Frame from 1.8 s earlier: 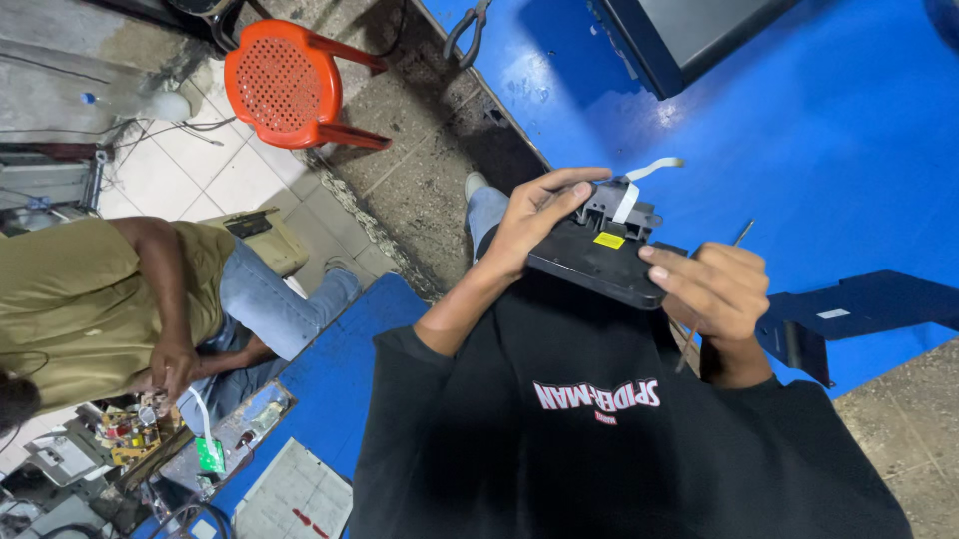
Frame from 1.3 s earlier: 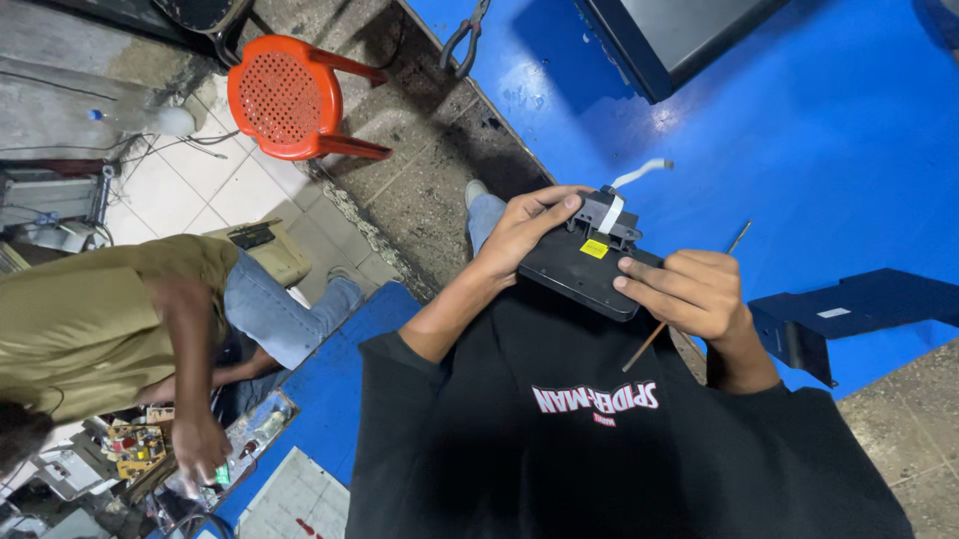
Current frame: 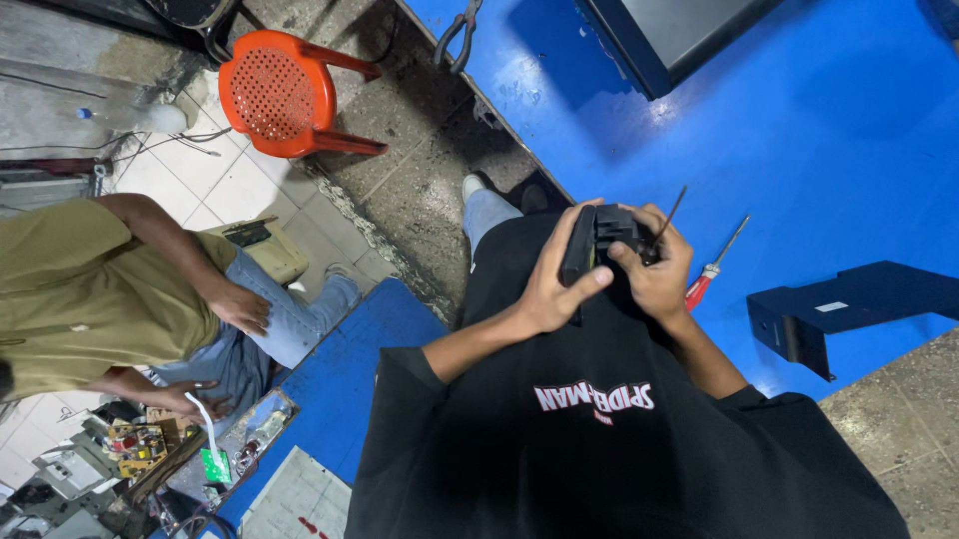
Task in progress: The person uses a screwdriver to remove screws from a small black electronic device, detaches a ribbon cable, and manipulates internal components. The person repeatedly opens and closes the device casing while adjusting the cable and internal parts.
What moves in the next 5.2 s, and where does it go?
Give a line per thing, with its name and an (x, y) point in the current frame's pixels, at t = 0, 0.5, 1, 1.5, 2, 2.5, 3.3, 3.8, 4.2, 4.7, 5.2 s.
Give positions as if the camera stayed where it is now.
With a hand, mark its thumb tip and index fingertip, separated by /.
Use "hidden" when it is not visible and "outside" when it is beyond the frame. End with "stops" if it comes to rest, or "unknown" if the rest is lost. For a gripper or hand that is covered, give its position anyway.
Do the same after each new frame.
black electronic device with yellow label and ribbon cable: (580, 252) (574, 259) (572, 263) (574, 258) (576, 239) (571, 221) (587, 232) (599, 242) stops
green-handled screwdriver: (659, 232) (653, 235) (647, 219) (651, 211) (660, 193) (705, 215) (727, 261) (723, 262) (688, 284) (682, 270) (684, 242)
small black plastic hinge bracket: (617, 232) (609, 233) (608, 232) (612, 236) (614, 217) (611, 187) (632, 194) (638, 201) (637, 201) (634, 205) (628, 206)
left hand: (613, 276)/(601, 201) (596, 258)/(597, 214) (588, 252)/(597, 211) (573, 242)/(599, 217) (567, 219)/(584, 215) (553, 201)/(601, 200) (572, 202)/(626, 190) (588, 213)/(605, 157) (591, 222)/(613, 167) (600, 224)/(614, 165) (601, 228)/(607, 173)
right hand: (607, 245)/(623, 212) (606, 241)/(614, 215) (611, 231)/(609, 212) (619, 227)/(611, 213) (628, 202)/(623, 184) (705, 228)/(709, 198) (661, 217)/(674, 208) (650, 216)/(670, 215) (650, 232)/(654, 227) (657, 234)/(658, 230) (648, 219)/(655, 220)

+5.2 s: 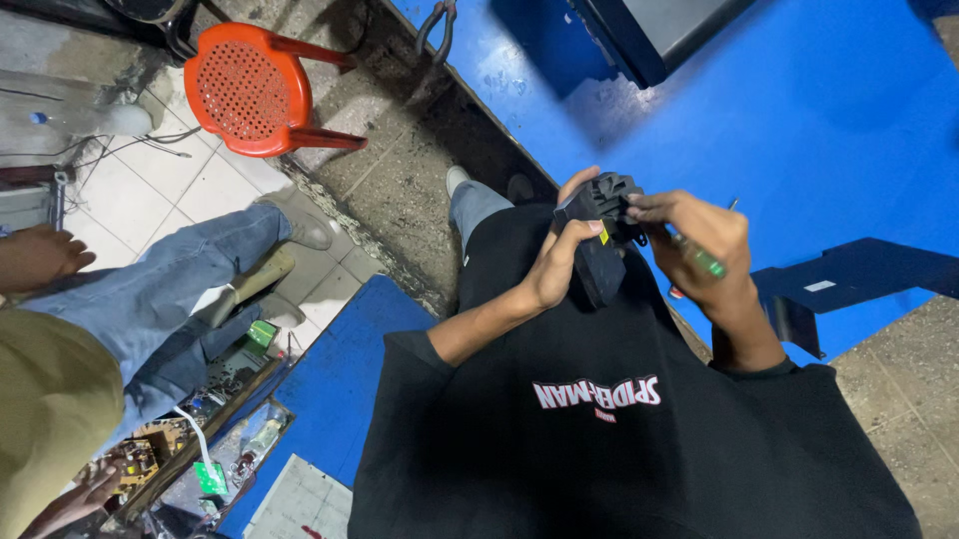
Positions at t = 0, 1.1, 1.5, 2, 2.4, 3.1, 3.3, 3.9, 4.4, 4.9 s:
black electronic device with yellow label and ribbon cable: (595, 247) (597, 250) (593, 251) (589, 251) (590, 253) (589, 252) (590, 252) (589, 256) (590, 267) (588, 277)
green-handled screwdriver: (677, 240) (721, 249) (718, 243) (689, 195) (703, 181) (713, 197) (714, 192) (704, 191) (676, 177) (650, 179)
small black plastic hinge bracket: (619, 204) (632, 213) (628, 215) (621, 221) (626, 223) (628, 227) (627, 229) (629, 236) (635, 265) (637, 277)
left hand: (592, 227)/(596, 170) (595, 226)/(610, 179) (588, 217)/(610, 177) (582, 216)/(605, 182) (581, 212)/(609, 185) (579, 211)/(614, 188) (580, 217)/(616, 189) (582, 222)/(615, 199) (592, 195)/(629, 220) (590, 202)/(630, 232)
right hand: (640, 217)/(647, 218) (645, 216)/(670, 215) (641, 212)/(669, 213) (631, 206)/(650, 200) (638, 198)/(657, 194) (647, 201)/(662, 200) (646, 203)/(662, 200) (640, 208)/(653, 204) (632, 214)/(639, 201) (624, 228)/(622, 212)

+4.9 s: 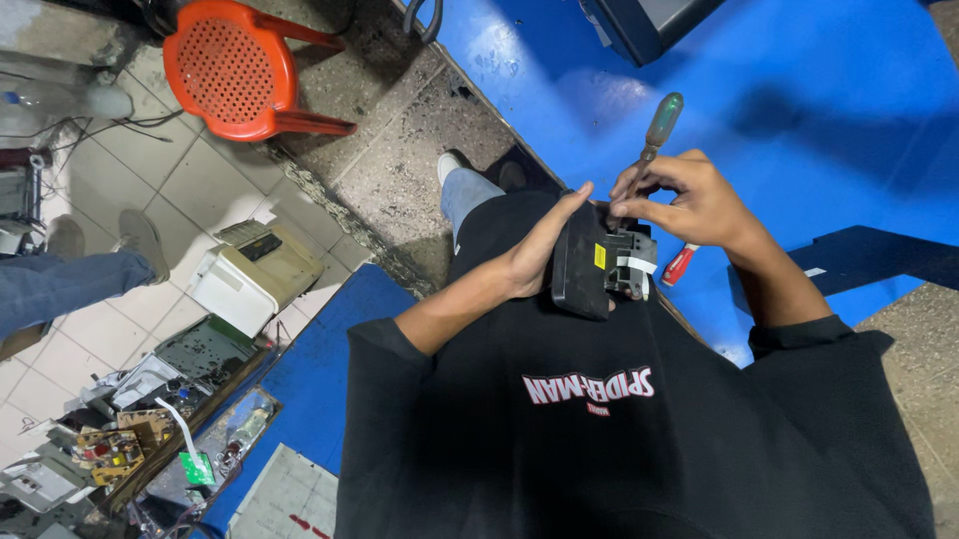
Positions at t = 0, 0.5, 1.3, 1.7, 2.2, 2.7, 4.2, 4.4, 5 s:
black electronic device with yellow label and ribbon cable: (580, 262) (577, 274) (576, 280) (577, 282) (578, 288) (575, 270) (583, 264) stops
green-handled screwdriver: (644, 160) (625, 168) (626, 176) (624, 181) (625, 185) (708, 214) (699, 202) (704, 198) (712, 248)
small black plastic hinge bracket: (629, 262) (631, 278) (628, 285) (629, 288) (633, 294) (622, 265) (625, 252) stops
left hand: (582, 184)/(623, 216) (590, 199)/(633, 239) (594, 212)/(628, 248) (599, 210)/(631, 248) (594, 234)/(634, 259) (582, 216)/(619, 220) (587, 241)/(618, 212) (585, 244)/(623, 212) (588, 247)/(624, 206)
right hand: (617, 212)/(616, 194) (613, 218)/(608, 206) (615, 222)/(605, 212) (613, 227)/(607, 220) (616, 229)/(612, 222) (653, 232)/(660, 221) (645, 220)/(653, 215) (646, 217)/(655, 213) (642, 231)/(653, 231)

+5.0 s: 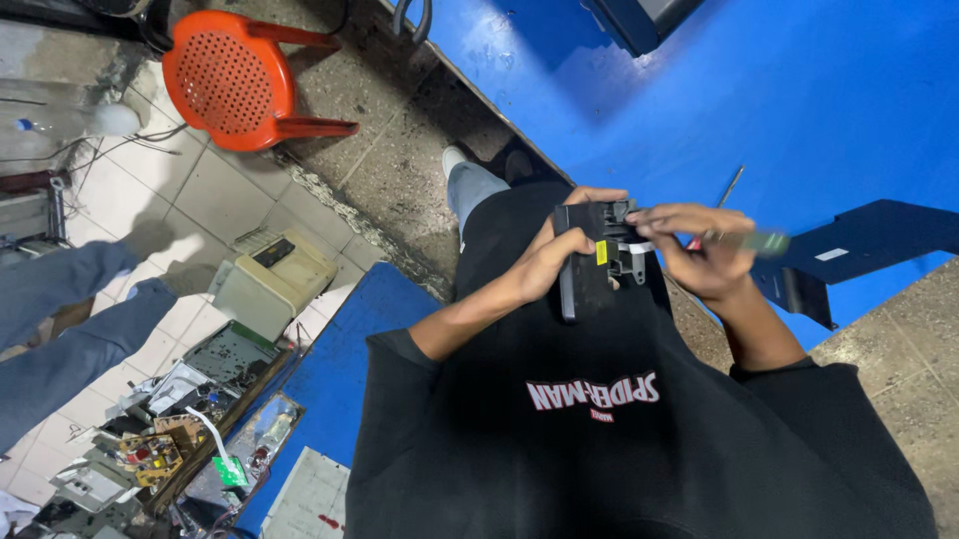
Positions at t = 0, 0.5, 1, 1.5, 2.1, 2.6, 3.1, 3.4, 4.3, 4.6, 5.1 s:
black electronic device with yellow label and ribbon cable: (583, 259) (581, 263) (578, 265) (586, 269) (576, 197) (569, 175) (561, 182) (561, 183) (549, 201) stops
green-handled screwdriver: (716, 235) (717, 179) (714, 174) (783, 176) (686, 126) (676, 102) (665, 121) (664, 122) (642, 154) (646, 148) (646, 162)
small black plastic hinge bracket: (626, 244) (630, 248) (632, 255) (652, 256) (627, 172) (611, 150) (606, 166) (606, 167) (596, 188) stops
left hand: (586, 243)/(622, 197) (583, 253)/(626, 204) (570, 261)/(629, 207) (558, 267)/(640, 204) (574, 170)/(589, 148) (563, 145)/(571, 142) (565, 156)/(571, 151) (570, 165)/(571, 154) (556, 182)/(557, 172) stops
right hand: (642, 222)/(652, 222) (650, 206)/(661, 199) (651, 208)/(661, 201) (711, 202)/(725, 192) (623, 158)/(650, 147) (621, 138)/(660, 129) (616, 156)/(647, 149) (616, 160)/(649, 152) (600, 184)/(609, 171) (600, 179)/(632, 180) (601, 185)/(619, 184)

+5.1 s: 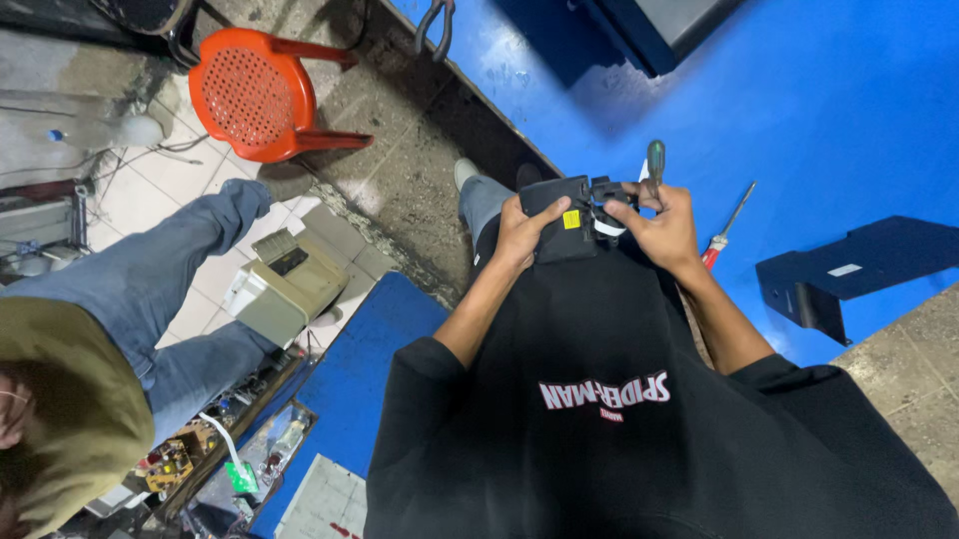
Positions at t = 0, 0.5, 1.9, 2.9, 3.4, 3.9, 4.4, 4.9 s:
black electronic device with yellow label and ribbon cable: (559, 220) (557, 223) (548, 172) (546, 166) (565, 152) (574, 153) (564, 148) (568, 156)
green-handled screwdriver: (655, 186) (714, 188) (669, 118) (666, 125) (659, 118) stops
small black plastic hinge bracket: (608, 205) (648, 189) (662, 140) (658, 144) (624, 154) stops
left hand: (567, 202)/(567, 194) (566, 202)/(567, 196) (518, 141)/(553, 132) (483, 121)/(556, 97) (502, 120)/(558, 87) (516, 121)/(575, 86) (499, 125)/(555, 99) (508, 130)/(569, 106)
right hand: (610, 206)/(628, 206) (649, 196)/(677, 204) (654, 132)/(679, 129) (674, 141)/(681, 133) (575, 206)/(609, 134) (564, 201)/(599, 138) (587, 206)/(602, 135) (588, 188)/(606, 145)

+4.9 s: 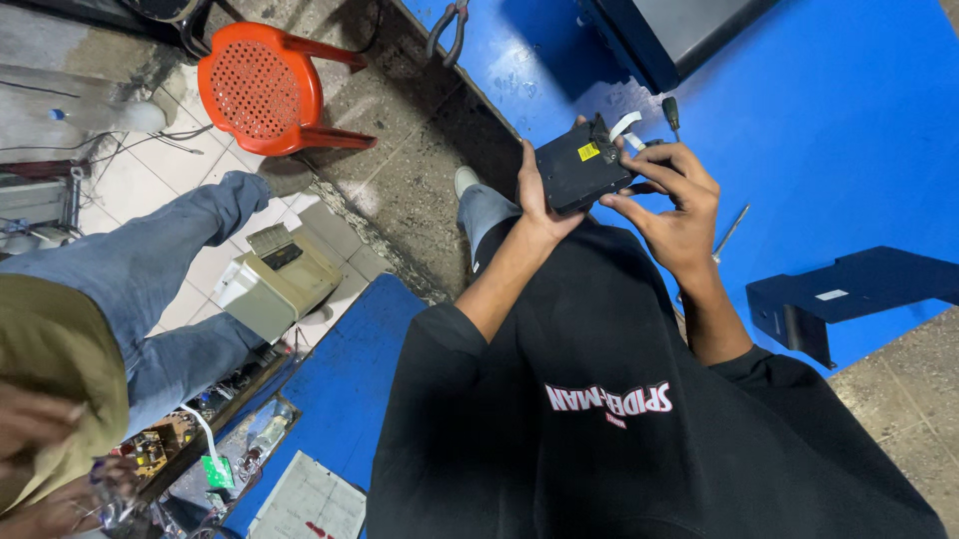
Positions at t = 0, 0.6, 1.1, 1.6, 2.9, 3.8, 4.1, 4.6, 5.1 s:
black electronic device with yellow label and ribbon cable: (581, 166) (581, 216) (578, 246) (572, 234) (553, 262) (573, 246) (575, 237) (571, 219) (595, 200)
left hand: (521, 138)/(584, 118) (509, 189)/(613, 166) (536, 220)/(605, 209) (530, 210)/(593, 192) (518, 200)/(574, 215) (529, 210)/(602, 200) (531, 207)/(595, 186) (538, 204)/(583, 165) (592, 203)/(599, 148)
right hand: (601, 197)/(622, 157) (610, 223)/(644, 187) (612, 233)/(621, 226) (586, 247)/(620, 199) (589, 288)/(628, 239) (612, 229)/(624, 222) (608, 215)/(618, 198) (566, 271)/(595, 179) (583, 244)/(629, 156)

